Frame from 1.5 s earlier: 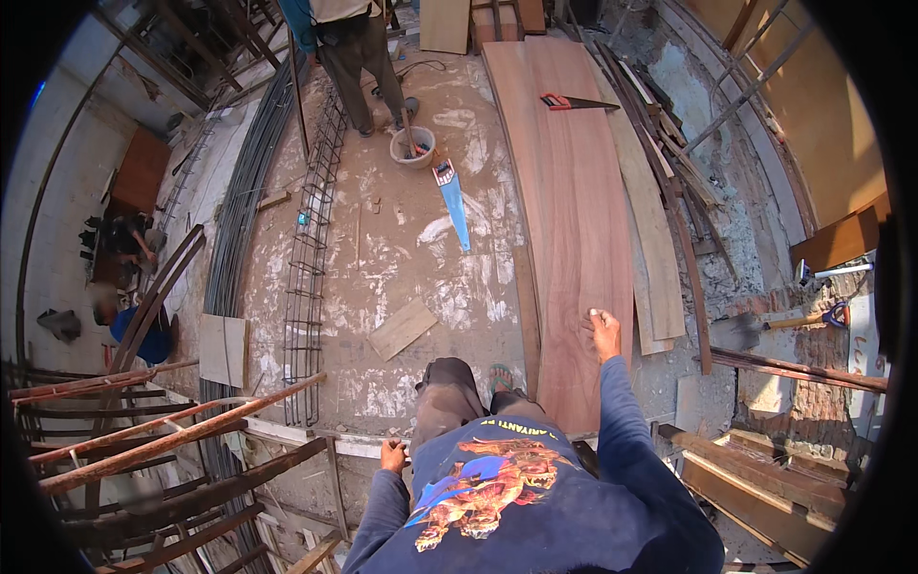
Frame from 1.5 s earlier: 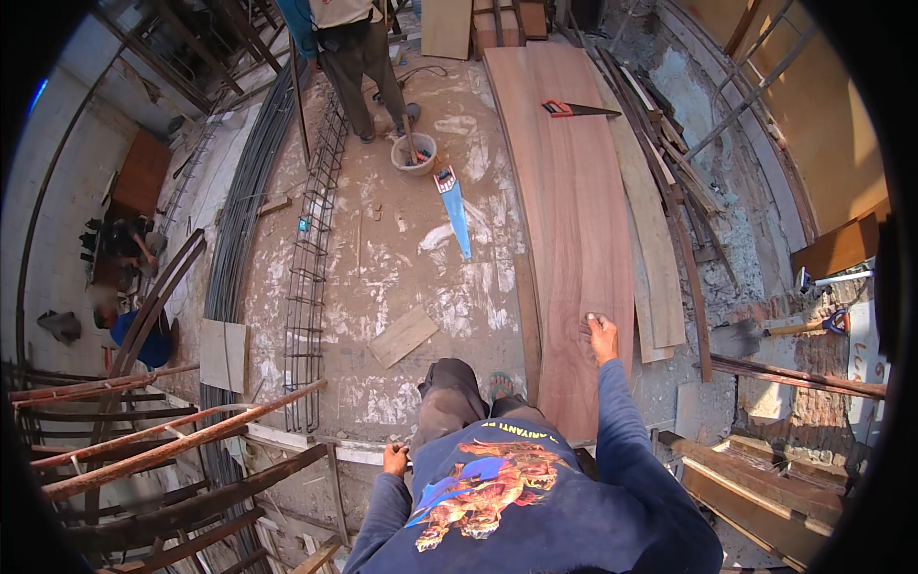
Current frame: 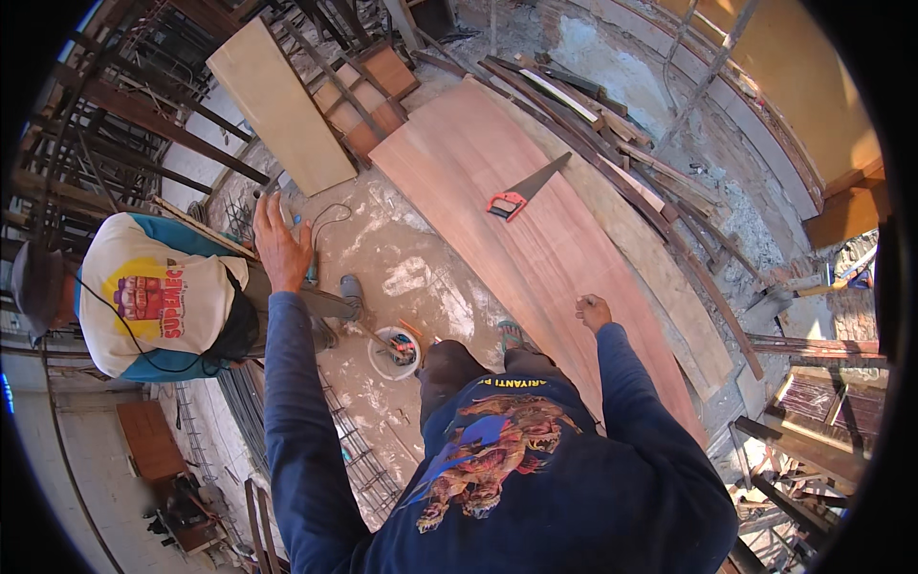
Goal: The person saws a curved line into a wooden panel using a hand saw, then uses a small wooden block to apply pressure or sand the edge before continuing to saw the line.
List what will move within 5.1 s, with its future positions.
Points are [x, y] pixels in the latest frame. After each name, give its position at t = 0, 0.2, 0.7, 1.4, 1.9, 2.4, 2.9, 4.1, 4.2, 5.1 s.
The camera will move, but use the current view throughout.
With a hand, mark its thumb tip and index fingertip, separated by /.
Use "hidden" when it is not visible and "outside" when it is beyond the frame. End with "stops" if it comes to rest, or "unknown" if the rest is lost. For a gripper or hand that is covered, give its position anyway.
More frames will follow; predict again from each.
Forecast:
left hand: [304, 223]/[277, 194] [287, 201]/[269, 172] [273, 201]/[264, 192] [265, 231]/[252, 221] [349, 207]/[339, 205] [282, 282]/[280, 286] [274, 279]/[272, 283] unknown
right hand: [579, 299]/[578, 300] [579, 295]/[580, 297] [546, 353]/[547, 358] [521, 277]/[522, 283] [449, 291]/[475, 289] [409, 285]/[415, 300] [487, 222]/[498, 219] [515, 208]/[525, 212] [514, 208]/[525, 211] [511, 194]/[523, 190]

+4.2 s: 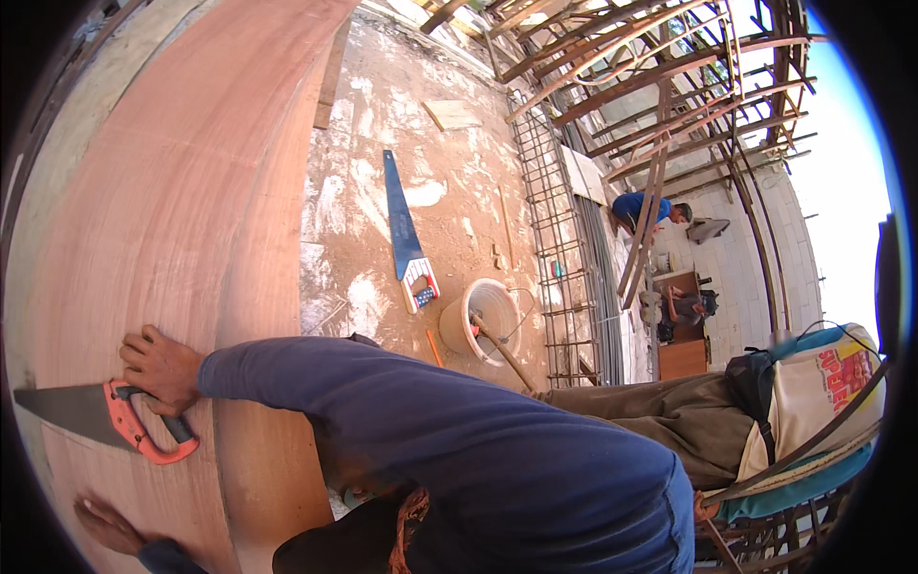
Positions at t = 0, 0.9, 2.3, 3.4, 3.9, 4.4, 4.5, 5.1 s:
hand saw with red-orange handle: [97, 413] hidden [105, 374] [307, 237] [280, 272] stops
large pinkish plywood panel: [151, 251] [151, 251] [151, 251] [151, 251] [151, 251] [151, 251] [151, 251] [159, 196]
right hand: [156, 408]/[142, 378] [145, 442]/[122, 427] [150, 347]/[138, 332] [306, 296]/[320, 292] [281, 319]/[305, 297] [163, 401]/[168, 361] [163, 405]/[169, 367] [163, 423]/[161, 373]

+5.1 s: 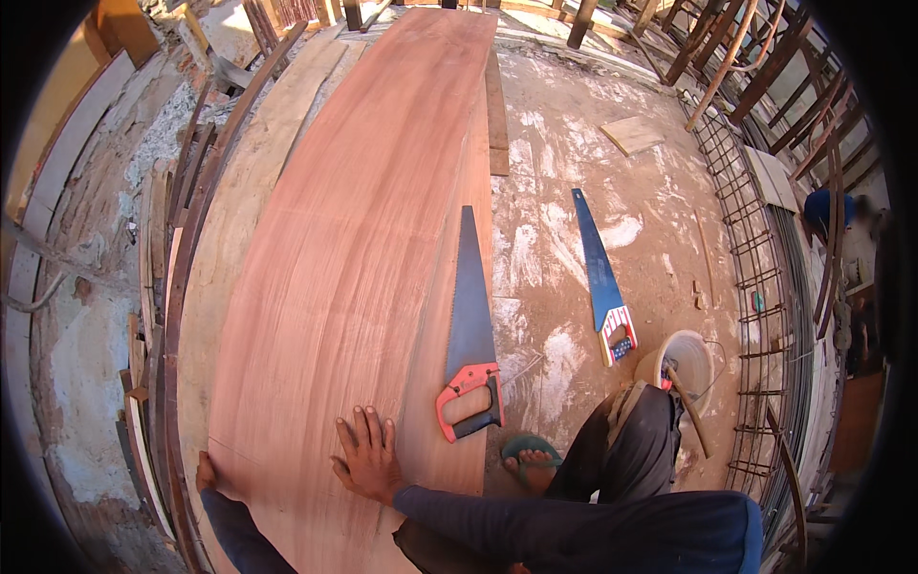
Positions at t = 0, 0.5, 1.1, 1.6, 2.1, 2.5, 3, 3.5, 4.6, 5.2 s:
hand saw with red-orange handle: [470, 337] [470, 337] [470, 337] [470, 337] [463, 326] [566, 284] [569, 319] [419, 23] [162, 497] [137, 410]
large pinkish plywood panel: [337, 273] [345, 261] [316, 320] [345, 385] [349, 378] [356, 389] [368, 446] [326, 513] [312, 527] [305, 427]
left hand: [205, 449]/[215, 463] [211, 442]/[215, 452] [163, 492]/[170, 493] outside outside outside outside outside outside outside
right hand: [338, 457]/[343, 420] [332, 464]/[339, 425] [353, 467]/[360, 434] [429, 442]/[446, 410] [470, 385]/[473, 390] [608, 310]/[611, 316] [613, 365]/[606, 359] [428, 213]/[479, 108] outside/[177, 561] [203, 522]/[160, 489]

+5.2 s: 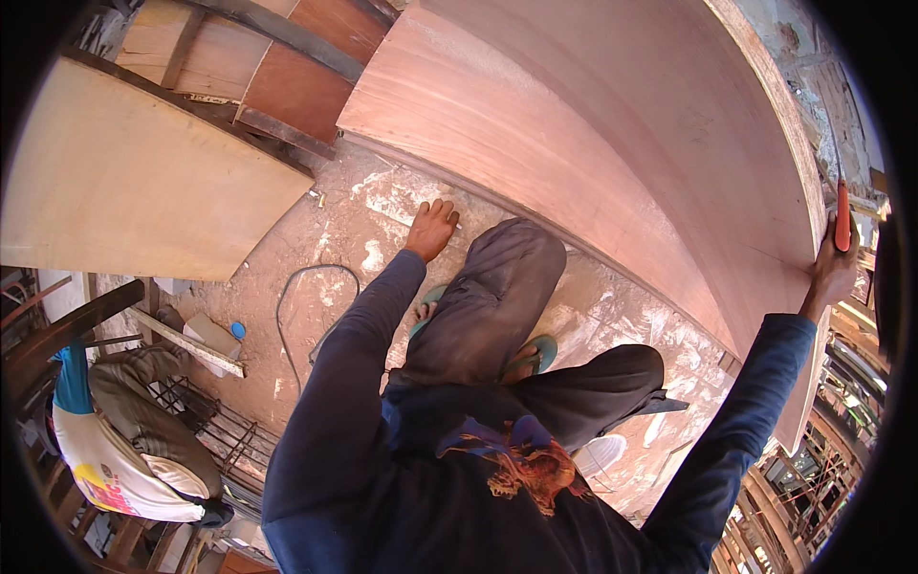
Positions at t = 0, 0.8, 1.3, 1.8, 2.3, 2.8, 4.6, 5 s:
hand saw with red-orange handle: [841, 194] [836, 202] [833, 195] [829, 187] [865, 198] [782, 335] [809, 281] [760, 325]
large pinkish plywood panel: [703, 165] [690, 143] [667, 110] [643, 79] [771, 245] [762, 241] [742, 239] [750, 214]
small white cigarette-like stick: [404, 197] [343, 160] [340, 179] [336, 205] hidden hidden hidden hidden
left hand: [450, 224]/[452, 221] [334, 169]/[337, 163] [361, 196]/[365, 187] [698, 170]/[715, 118] [752, 177]/[782, 114] [749, 151]/[783, 111] [771, 201]/[800, 152] [769, 207]/[794, 161]

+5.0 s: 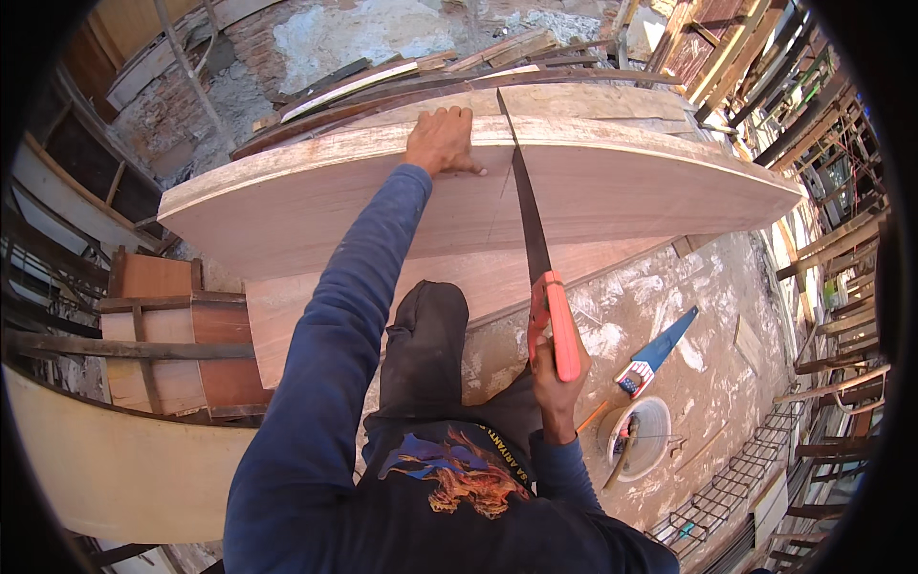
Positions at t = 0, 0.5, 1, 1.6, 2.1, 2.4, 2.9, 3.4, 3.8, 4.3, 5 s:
hand saw with red-orange handle: [535, 244] [533, 262] [533, 265] [517, 175] [511, 160] [503, 158] [507, 145] [516, 163] [517, 164] [515, 163] [549, 284]
large pinkish plywood panel: [480, 194] [498, 191] [484, 194] [480, 188] [509, 186] [522, 184] [548, 195] [546, 203] [523, 207] [525, 192] [530, 207]
left hand: [481, 173]/[461, 124] [474, 155]/[453, 109] [476, 168]/[456, 121] [480, 170]/[462, 122] [480, 163]/[460, 115] [491, 129]/[466, 101] [484, 121]/[449, 103] [492, 135]/[447, 126] [497, 141]/[448, 130] [495, 140]/[450, 128] [485, 134]/[440, 124]
right hand: [537, 338]/[548, 309] [534, 341]/[553, 300] [538, 345]/[551, 317] [527, 249]/[536, 223] [512, 227]/[532, 203] [500, 226]/[520, 203] [514, 213]/[519, 199] [530, 227]/[531, 221] [524, 239]/[535, 206] [519, 239]/[533, 208] [562, 383]/[574, 346]

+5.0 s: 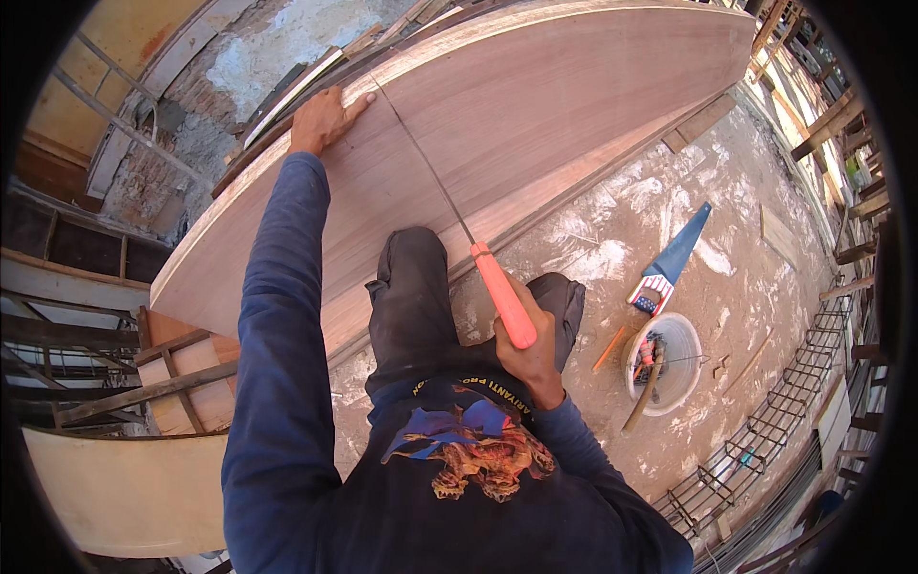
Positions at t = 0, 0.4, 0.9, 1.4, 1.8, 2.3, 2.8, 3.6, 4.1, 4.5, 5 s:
hand saw with red-orange handle: [459, 215] [405, 130] [428, 167] [409, 135] [416, 146] [421, 151] [433, 169] [392, 116] [438, 179] [434, 180] [437, 190]
large pinkish plywood panel: [452, 143] [451, 137] [439, 135] [448, 138] [439, 135] [436, 134] [434, 135] [447, 128] [448, 126] [447, 128] [432, 136]
left hand: [371, 94]/[336, 103] [376, 89]/[340, 93] [388, 80]/[348, 81] [386, 78]/[347, 77] [388, 83]/[345, 79] [390, 82]/[347, 78] [384, 77]/[346, 81] [377, 88]/[343, 85] [371, 83]/[340, 79] stops
right hand: [507, 319]/[508, 275] [443, 195]/[437, 164] [470, 257]/[468, 216] [447, 212]/[447, 179] [457, 218]/[451, 189] [461, 221]/[456, 197] [470, 235]/[468, 206] [425, 182]/[421, 148] [482, 268]/[477, 225] [474, 253]/[472, 215] [471, 258]/[468, 223]

